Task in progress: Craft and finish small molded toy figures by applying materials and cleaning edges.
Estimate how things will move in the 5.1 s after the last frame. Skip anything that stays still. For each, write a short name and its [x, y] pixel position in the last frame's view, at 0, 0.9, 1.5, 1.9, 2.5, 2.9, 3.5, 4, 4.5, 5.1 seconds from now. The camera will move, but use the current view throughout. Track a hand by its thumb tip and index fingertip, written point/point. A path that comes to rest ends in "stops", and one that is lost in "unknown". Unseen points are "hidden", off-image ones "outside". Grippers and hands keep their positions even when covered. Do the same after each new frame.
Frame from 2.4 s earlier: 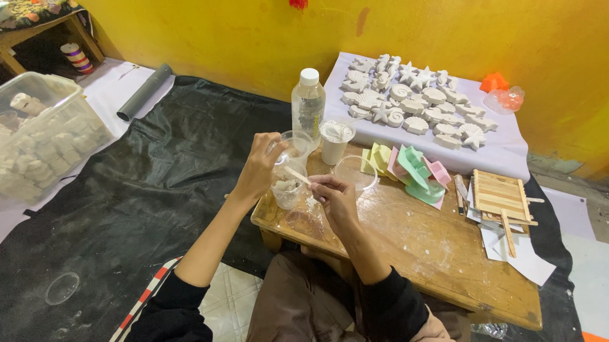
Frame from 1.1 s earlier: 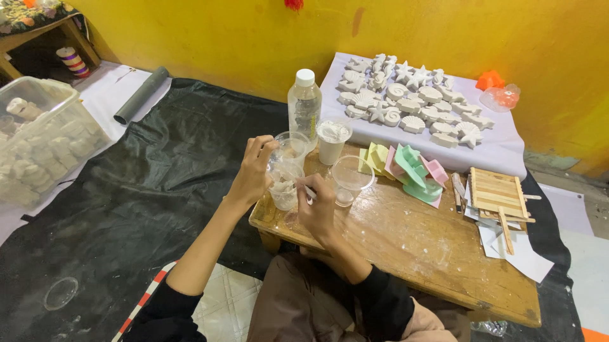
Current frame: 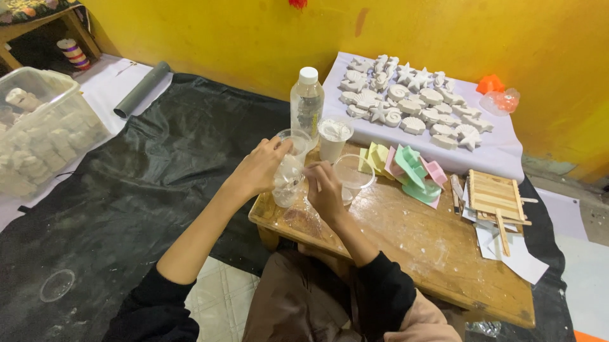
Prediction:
small clear plastic cup: [288, 170] [282, 161] [368, 238] [392, 244] [381, 237] [386, 239] stops
wooden craft stick: [303, 174] [319, 173] [466, 246] [462, 212] [444, 194] stops
large clear plastic cup: [353, 177] [353, 177] [353, 177] [353, 177] [353, 177] [353, 177] [345, 172] [330, 178] [336, 182] [365, 170]
cup of white powder: [333, 139] [333, 139] [333, 139] [333, 139] [333, 139] [333, 139] [333, 139] [331, 135] [352, 151] [425, 196]
clear plastic spoon: hidden hidden hidden hidden hidden hidden hidden [349, 118] [375, 141] [450, 188]
left hand: [267, 178]/[289, 149] [269, 176]/[278, 145] [386, 259]/[374, 224] [407, 270]/[393, 233] [392, 254]/[378, 211] [333, 208]/[333, 203] [361, 187]/[332, 160] [347, 194]/[316, 167] [346, 198]/[318, 171] [374, 186]/[347, 159]
right hand: [308, 170]/[303, 175] [332, 183]/[335, 175] [469, 258]/[470, 248] [464, 226]/[462, 215] [445, 215]/[446, 216] [433, 243]/[448, 219] [366, 163]/[385, 141] [321, 141]/[355, 104] [340, 162]/[375, 124] [411, 204]/[458, 170]

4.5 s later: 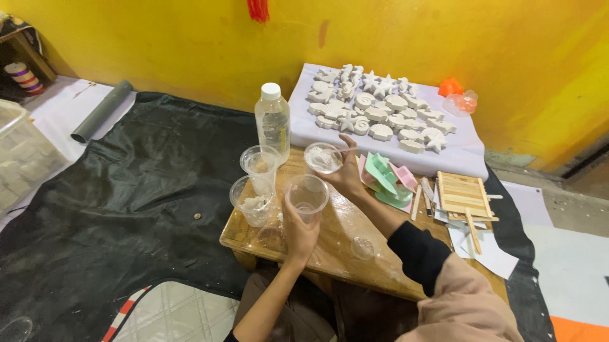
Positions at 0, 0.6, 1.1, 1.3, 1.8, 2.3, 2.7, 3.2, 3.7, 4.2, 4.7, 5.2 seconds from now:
large clear plastic cup: [306, 198] [333, 183] [309, 157] [308, 162] stops
cup of white powder: [323, 162] [396, 202] [406, 207] [405, 207] [403, 211] [403, 213] [403, 213] [410, 214] [407, 216] stops
clear plastic spoon: [344, 150] [420, 192] [432, 202] [431, 203] [434, 202] [431, 210] [433, 213] [439, 218] [437, 217] [434, 215] [430, 213] [397, 229]
left hand: [321, 211]/[290, 185] [347, 195]/[318, 171] [324, 177]/[290, 157] [359, 213]/[342, 185] [412, 231]/[394, 195] [406, 232]/[400, 193] [418, 235]/[403, 196] [427, 232]/[407, 200] [422, 234]/[401, 203] [381, 273]/[373, 222] [380, 256]/[366, 222] [376, 255]/[371, 227]
right hand: [313, 174]/[343, 134] [384, 211]/[426, 174] [390, 217]/[437, 182] [388, 225]/[433, 185] [454, 204]/[444, 205] [449, 209]/[438, 214] [456, 212]/[449, 217] [461, 219]/[471, 208] [478, 215]/[490, 206] [476, 217]/[486, 208] [468, 212]/[474, 205] [423, 222]/[427, 209]

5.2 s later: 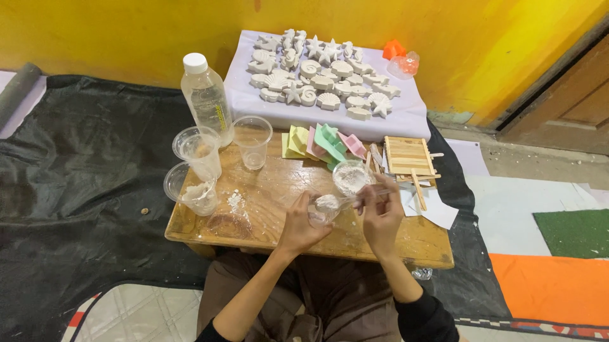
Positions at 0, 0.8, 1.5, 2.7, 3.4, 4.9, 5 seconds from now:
small clear plastic cup: [323, 211] [321, 210] [324, 218] [321, 217] [322, 215] [325, 225] [325, 225]
clear plastic spoon: [346, 199] [370, 192] [376, 186] [376, 185] [349, 200] [370, 174] [368, 176]
left hand: [330, 227]/[323, 200] [331, 227]/[320, 202] [335, 231]/[325, 208] [331, 229]/[319, 205] [330, 226]/[322, 205] [338, 216]/[310, 181] [322, 207]/[300, 170]
right hand: [370, 189]/[372, 176] [401, 185]/[403, 177] [403, 188]/[408, 182] [403, 177]/[406, 172] [377, 188]/[380, 179] [387, 174]/[388, 181] [378, 174]/[378, 180]

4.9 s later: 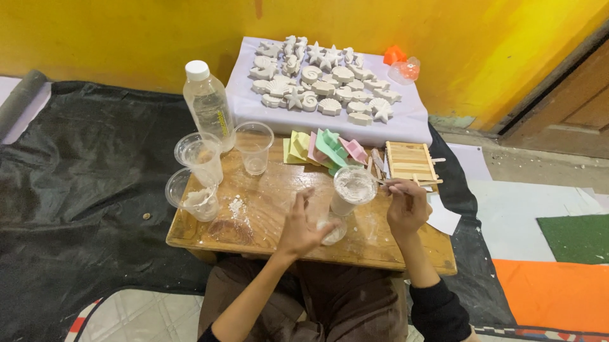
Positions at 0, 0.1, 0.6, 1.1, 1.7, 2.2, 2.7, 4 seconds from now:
large clear plastic cup: [253, 147] [253, 147] [253, 144] [266, 182] [262, 188] [264, 185] [253, 184] [253, 184]
cup of white powder: [352, 190] [352, 190] [352, 189] [329, 174] [262, 132] [256, 140] stops
clear plastic spoon: [377, 181] [374, 184] [376, 187] [348, 161] [277, 116] [277, 123] stops
clear plastic water bottle: [208, 107] [208, 107] [208, 107] [208, 107] [208, 107] [208, 107] [208, 107] [228, 125]
white bottle cap: [196, 69] [196, 69] [196, 69] [196, 69] [196, 69] [196, 69] [196, 69] [211, 24]
left hand: [344, 224]/[316, 188] [328, 214]/[306, 177] [282, 154]/[235, 138] [291, 190]/[255, 169] [287, 195]/[248, 171] [287, 189]/[249, 168] [208, 171]/[149, 132] [270, 162]/[202, 110]
right hand: [394, 182]/[395, 188] [385, 182]/[385, 187] [338, 211]/[388, 168] [313, 181]/[352, 133] [253, 139]/[287, 93] [286, 173]/[311, 136] [239, 129]/[241, 116] [190, 47]/[270, 58]

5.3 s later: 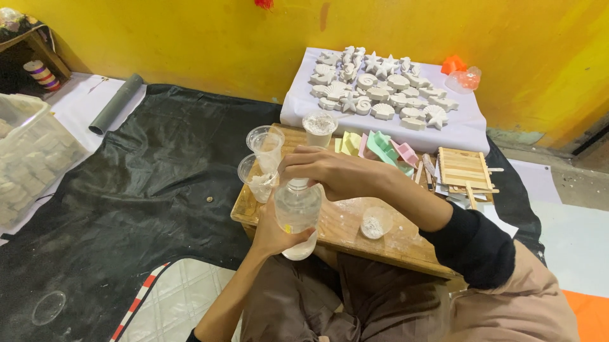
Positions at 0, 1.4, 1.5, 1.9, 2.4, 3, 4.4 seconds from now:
clear plastic water bottle: [298, 215] [288, 223] [287, 223] [283, 224] [279, 226] [277, 226] [301, 208]
white bottle cap: [299, 181] [317, 226] [316, 226] [312, 229] [309, 231] [308, 232] [329, 216]
left hand: [308, 228]/[286, 187] [305, 213]/[298, 193] [300, 212]/[294, 195] [302, 207]/[297, 197] [302, 206]/[298, 199] [300, 205]/[294, 199] [318, 222]/[302, 185]
right hand: [306, 179]/[278, 185] [317, 224]/[317, 195] [316, 224]/[317, 195] [314, 228]/[315, 199] [310, 229]/[311, 201] [312, 229]/[311, 202] [324, 225]/[322, 198]

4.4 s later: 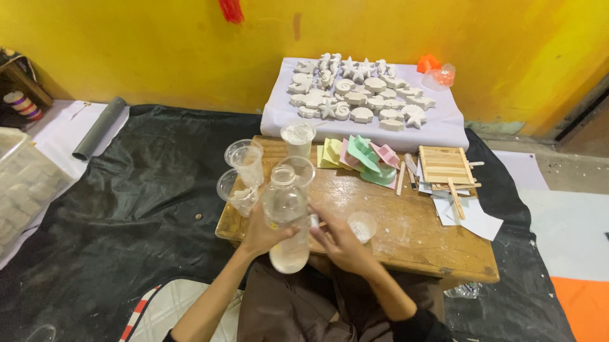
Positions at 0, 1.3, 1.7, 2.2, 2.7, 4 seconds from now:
clear plastic water bottle: [286, 217] [341, 204] stops
white bottle cap: [314, 221] [341, 181] [343, 183] [346, 185] [348, 185] [346, 180]
left hand: [303, 228]/[285, 193] [350, 222]/[335, 183] [353, 223]/[337, 185] stops
right hand: [309, 231]/[305, 204] [355, 191]/[333, 183] [347, 188]/[337, 177] [359, 190]/[345, 191] [358, 195]/[342, 191] [353, 200]/[347, 181]

